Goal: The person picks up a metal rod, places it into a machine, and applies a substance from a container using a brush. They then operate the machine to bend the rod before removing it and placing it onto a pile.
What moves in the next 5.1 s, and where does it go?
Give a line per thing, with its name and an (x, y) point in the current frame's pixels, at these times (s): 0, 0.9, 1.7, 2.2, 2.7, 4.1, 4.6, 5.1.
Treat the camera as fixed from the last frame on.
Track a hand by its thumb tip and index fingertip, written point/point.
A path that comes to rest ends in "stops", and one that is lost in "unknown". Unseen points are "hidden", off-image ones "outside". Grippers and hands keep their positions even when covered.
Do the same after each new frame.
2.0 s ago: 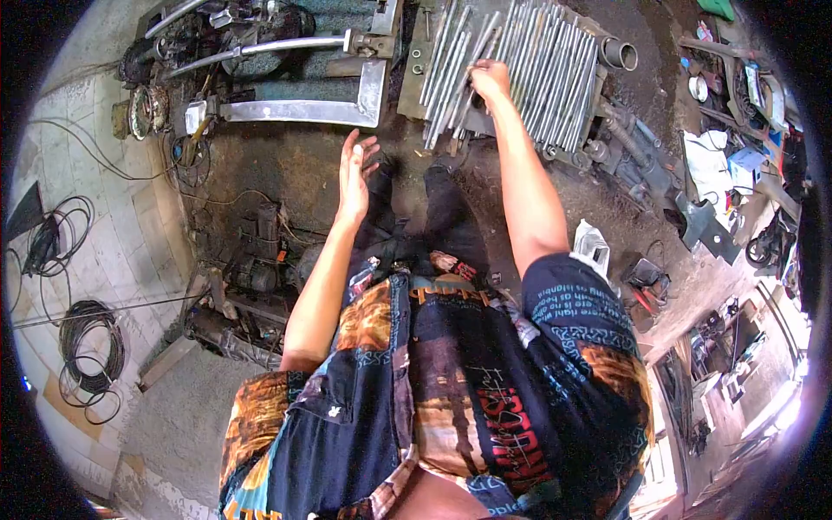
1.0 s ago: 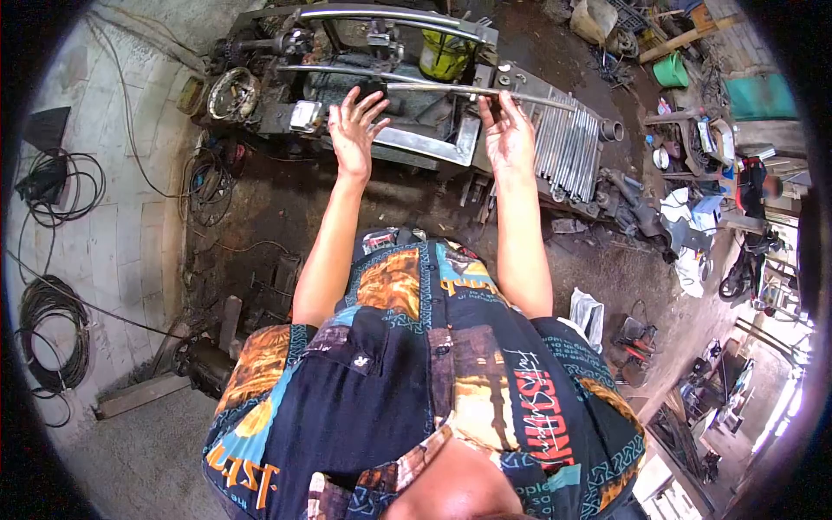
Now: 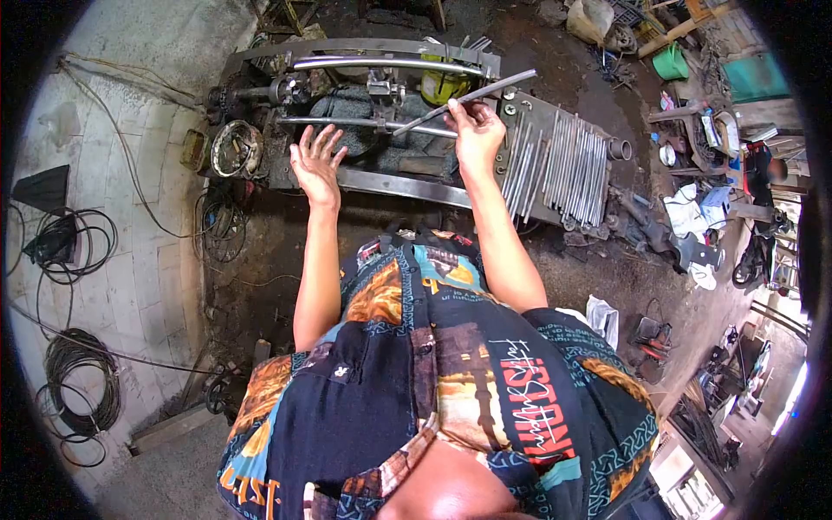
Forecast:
thin straight metal rod: (464, 100) (473, 149) (451, 136) (440, 132) (424, 128) (428, 148) stops
thick steel vise handle bar: (387, 62) (387, 62) (390, 90) (394, 98) (396, 104) (387, 90) (412, 109) (414, 98)
left hand: (290, 146)/(314, 126) (339, 107)/(323, 90) (330, 94)/(332, 78) (331, 97)/(330, 74) (309, 102)/(296, 83) (261, 172)/(242, 161) (276, 178)/(261, 169) (402, 149)/(390, 148)
right hand: (453, 104)/(457, 104) (475, 152)/(470, 143) (432, 131)/(425, 119) (413, 131)/(412, 112) (419, 133)/(417, 120) (343, 135)/(342, 130) (393, 108)/(409, 97) (435, 40)/(433, 43)

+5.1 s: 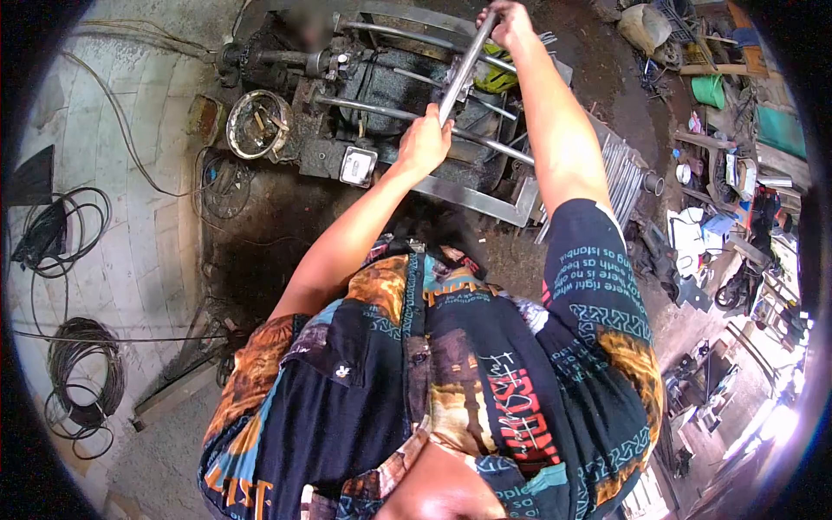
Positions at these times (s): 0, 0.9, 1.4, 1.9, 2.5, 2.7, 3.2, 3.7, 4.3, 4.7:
thick steel vise handle bar: (467, 66) hidden hidden hidden (473, 91) (455, 91) (425, 95) stops
small brush with yellowish wooden handle: (259, 121) (259, 121) (259, 121) (259, 121) (259, 121) (259, 121) (259, 121) (259, 121) (219, 152) (205, 157)

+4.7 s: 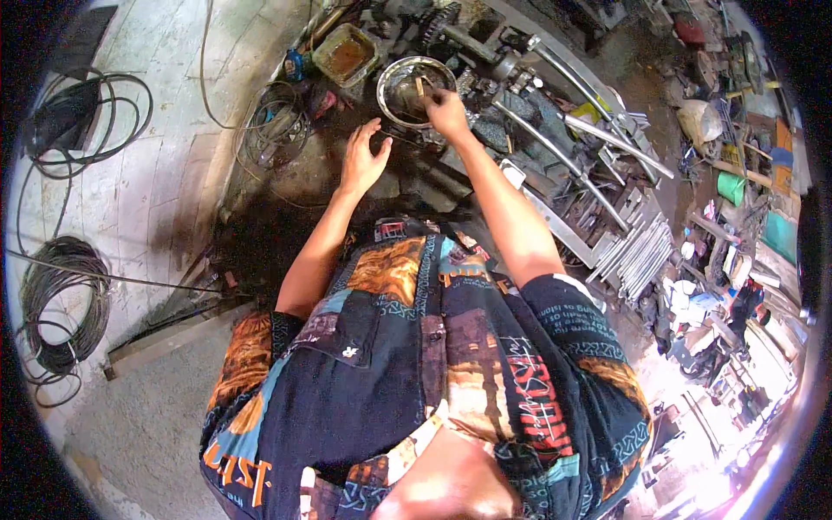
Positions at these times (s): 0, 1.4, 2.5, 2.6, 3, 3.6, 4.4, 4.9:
small brush with yellowish wooden handle: (420, 88) (558, 152) (570, 140) (571, 141) (575, 141) (578, 147) stops
left hand: (391, 140)/(380, 118) (559, 152)/(553, 150) (559, 140)/(562, 139) (560, 140)/(562, 139) (571, 136)/(571, 137) stops
right hand: (426, 99)/(427, 100) (559, 158)/(560, 151) (579, 149)/(580, 142) (578, 149)/(580, 142) (579, 149)/(579, 142) (575, 170)/(591, 157) (569, 178)/(577, 166) (573, 165)/(587, 151)

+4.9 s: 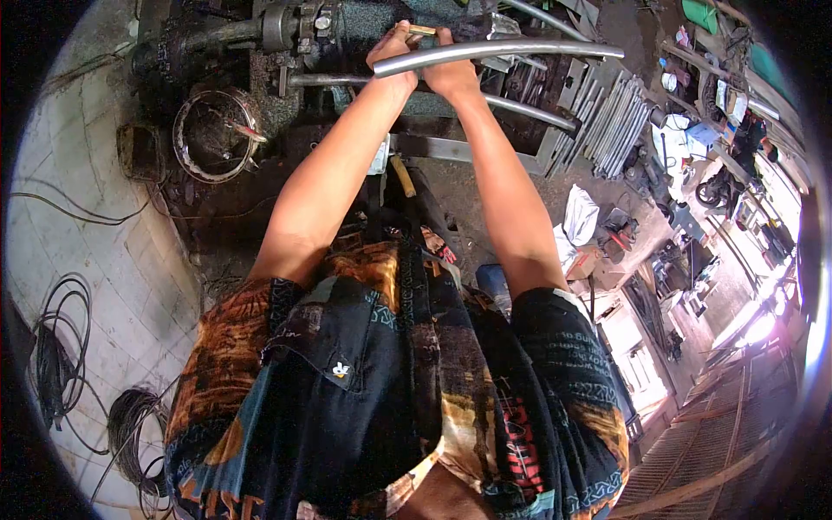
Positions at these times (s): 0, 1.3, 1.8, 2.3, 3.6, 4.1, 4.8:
small brush with yellowish wooden handle: (424, 30) (422, 29) (415, 26) (365, 105) (254, 100) (254, 100) hidden
switch lever with yellow handle: (403, 177) (403, 177) (403, 177) (403, 177) hidden (329, 147) (262, 157)
left hand: (403, 21)/(406, 24) (404, 20)/(409, 25) (394, 14)/(403, 20) (261, 145)/(289, 116) (310, 137)/(326, 127) (340, 129)/(338, 140) (276, 155)/(265, 163)
right hand: (427, 58)/(442, 27) (425, 72)/(442, 42) (421, 35)/(425, 27) (367, 113)/(371, 102) (375, 107)/(373, 94) (409, 102)/(405, 91) (419, 114)/(412, 105)

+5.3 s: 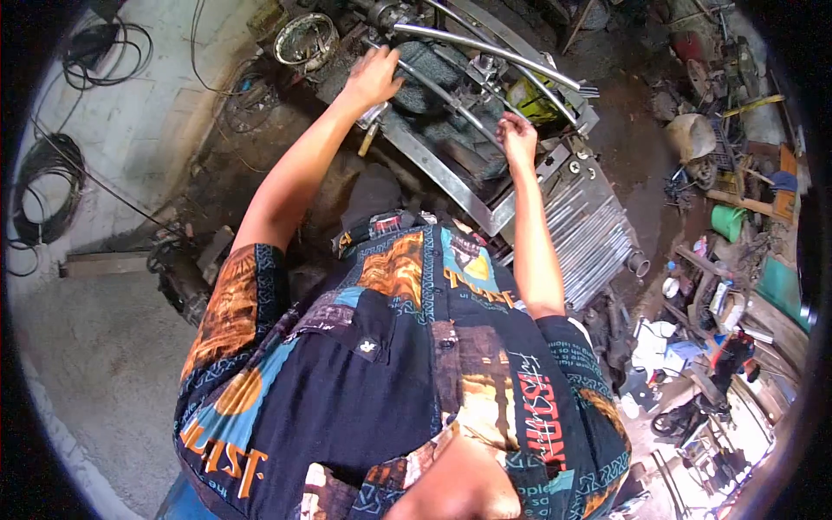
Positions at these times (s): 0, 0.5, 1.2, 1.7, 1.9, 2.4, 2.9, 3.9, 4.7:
thin straight metal rod: (480, 81) (490, 92) (469, 72) (463, 66) stops
thick steel vise handle bar: (491, 49) (490, 70) (475, 84) (464, 76) (459, 73) (461, 71) (460, 70) stops
sliding metal vise carriage: (484, 70) (483, 89) (481, 93) (466, 84) (462, 81) (463, 79) (462, 78) (455, 73) (451, 70)
left hand: (400, 79)/(397, 55) (427, 50)/(420, 43) (421, 46)/(417, 41) (414, 31)/(407, 32) (410, 29)/(402, 32) (407, 29)/(399, 32) (408, 29)/(402, 30) (401, 28)/(395, 29) (392, 33)/(398, 28)
right hand: (503, 120)/(502, 114) (506, 75)/(509, 70) (494, 69)/(490, 61) (484, 62)/(479, 55) (482, 60)/(476, 53) (479, 58)/(473, 51) (479, 59)/(473, 52) (472, 53)/(470, 49) (465, 51)/(466, 46)

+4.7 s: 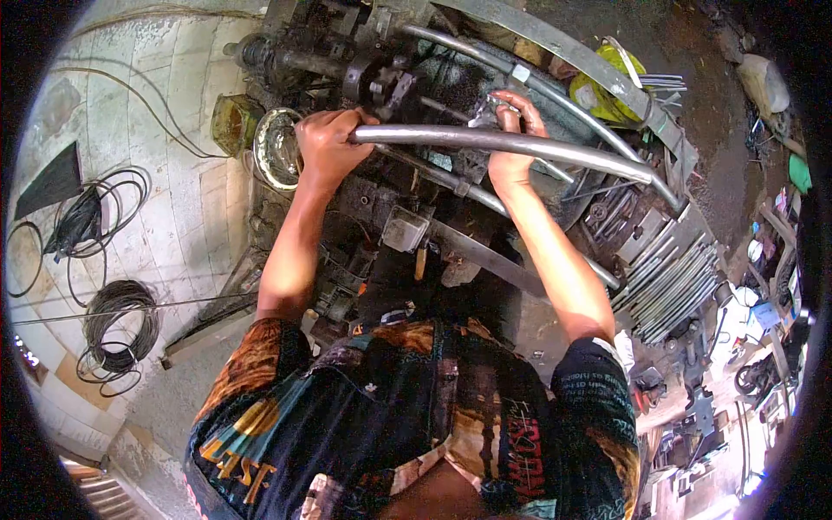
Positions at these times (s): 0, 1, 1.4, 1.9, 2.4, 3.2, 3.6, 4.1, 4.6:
thick steel vise handle bar: (491, 139) (481, 136) (479, 135) (470, 122) stops
greasy pink toothbrush: (305, 160) (305, 160) (305, 160) (305, 160) (305, 160) (297, 153) (311, 167) (297, 191) (305, 192)
left hand: (365, 130)/(369, 121) (365, 131)/(363, 120) (364, 131)/(363, 122) (351, 152)/(328, 123) (327, 253)/(292, 234) (259, 221)/(241, 203) (260, 221)/(243, 201) (262, 218)/(247, 195) (270, 222)/(257, 198)
right hand: (498, 109)/(497, 99) (497, 107)/(483, 89) (498, 109)/(486, 89) (494, 124)/(510, 102) (422, 229)/(429, 203) (313, 171)/(311, 155) (326, 194)/(337, 184) (315, 215)/(308, 192) (323, 218)/(317, 194)

